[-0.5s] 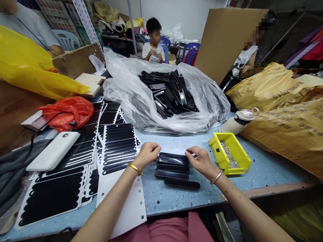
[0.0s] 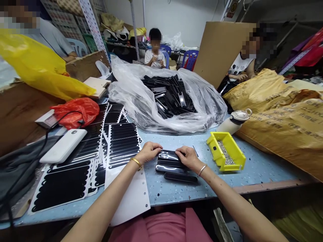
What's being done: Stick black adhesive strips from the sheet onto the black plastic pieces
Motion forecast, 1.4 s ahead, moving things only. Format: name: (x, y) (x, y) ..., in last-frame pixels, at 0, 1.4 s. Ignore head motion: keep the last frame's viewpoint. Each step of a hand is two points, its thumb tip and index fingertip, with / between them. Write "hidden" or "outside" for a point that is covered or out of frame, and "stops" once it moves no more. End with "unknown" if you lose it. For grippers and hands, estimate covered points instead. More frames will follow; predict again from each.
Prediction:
left hand: (162, 149)/(164, 151) (158, 179)/(161, 160)
right hand: (176, 152)/(174, 154) (169, 190)/(169, 154)

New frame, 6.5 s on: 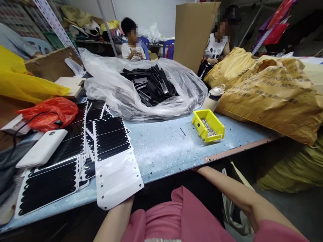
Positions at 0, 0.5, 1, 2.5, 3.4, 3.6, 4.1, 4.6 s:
perforated black plastic piece: hidden hidden hidden (146, 102) (159, 138) (157, 136) (155, 138) (155, 138)

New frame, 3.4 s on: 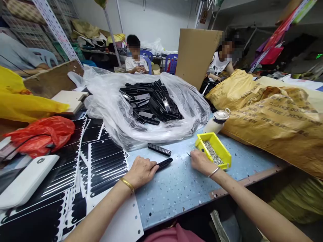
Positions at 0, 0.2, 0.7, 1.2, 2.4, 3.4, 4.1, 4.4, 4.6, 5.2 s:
perforated black plastic piece: (159, 149) (159, 149) (159, 150) (154, 153) (162, 166) stops
perforated black plastic piece: (161, 165) (160, 163) (158, 166) (158, 166) (162, 172) hidden (163, 173) stops
perforated black plastic piece: hidden hidden hidden hidden hidden (138, 117) (153, 130) (155, 130) (153, 130) (160, 127)
perforated black plastic piece: hidden hidden hidden hidden hidden hidden (149, 134) (150, 136) (150, 136) (103, 126)
left hand: (158, 165)/(154, 169) (156, 166)/(152, 166) (149, 148)/(151, 143) (146, 154)/(147, 149) (148, 178)/(148, 174) (130, 133)/(130, 134) (142, 132)/(147, 132) (140, 135)/(146, 134) (139, 135)/(145, 133) (112, 136)/(104, 132)
right hand: (194, 157)/(192, 159) (188, 151)/(187, 152) (169, 146)/(171, 154) (164, 151)/(162, 147) (172, 173)/(173, 166) (141, 123)/(144, 122) (156, 139)/(155, 131) (160, 129)/(160, 131) (157, 135)/(158, 134) (166, 130)/(168, 131)

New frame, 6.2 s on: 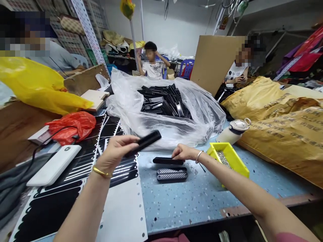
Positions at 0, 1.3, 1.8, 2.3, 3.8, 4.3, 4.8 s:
perforated black plastic piece: (168, 161) (167, 163) (167, 163) (171, 167) (171, 176) stops
perforated black plastic piece: (144, 143) (164, 155) (166, 156) (170, 163) (171, 172) stops
perforated black plastic piece: hidden hidden hidden hidden (154, 128) (156, 123) (162, 125)
left hand: (139, 144)/(139, 140) (161, 154)/(160, 155) (161, 153)/(158, 157) (160, 162)/(161, 166) (152, 149)/(150, 148) (150, 136)/(151, 137) (151, 136)/(149, 135)
right hand: (174, 160)/(172, 162) (173, 162)/(172, 159) (171, 157)/(173, 156) (177, 160)/(179, 164) (155, 131)/(156, 130) (161, 125)/(162, 124) (167, 124)/(169, 127)

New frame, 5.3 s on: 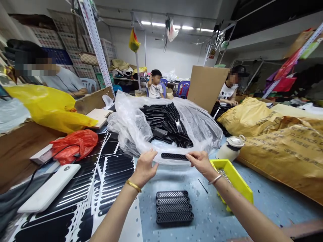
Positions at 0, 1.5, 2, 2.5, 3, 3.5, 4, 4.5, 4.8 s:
perforated black plastic piece: (175, 157) (173, 188) stops
pinch of small metal eyelets: hidden hidden hidden (220, 172) (228, 172) (173, 196) (176, 200) stops
left hand: (156, 163)/(159, 154) (164, 200)/(158, 178) (165, 187)/(159, 170) (160, 187)/(156, 172) (160, 194)/(157, 180) (165, 210)/(168, 194) (152, 205)/(155, 201) (159, 239)/outside (162, 239)/outside
right hand: (186, 155)/(187, 161) (245, 181)/(238, 180) (221, 185)/(221, 182) (220, 177)/(220, 181) (229, 173)/(226, 176) (174, 202)/(172, 203) (184, 193)/(181, 196) (188, 193)/(186, 194) (185, 195)/(182, 197)

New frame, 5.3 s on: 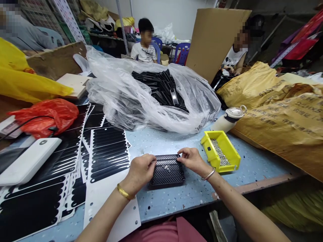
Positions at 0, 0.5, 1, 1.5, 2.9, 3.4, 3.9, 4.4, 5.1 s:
left hand: (155, 159)/(157, 162) (156, 157)/(159, 159) (155, 154)/(151, 157) (153, 156)/(151, 158) (152, 161)/(148, 170) (154, 162)/(149, 170) (151, 161)/(148, 171) (155, 162)/(150, 168) (154, 161)/(152, 164)
right hand: (177, 158)/(176, 155) (178, 155)/(178, 156) (178, 156)/(179, 157) (178, 156)/(179, 157) (177, 158)/(181, 161) (177, 160)/(181, 164) stops

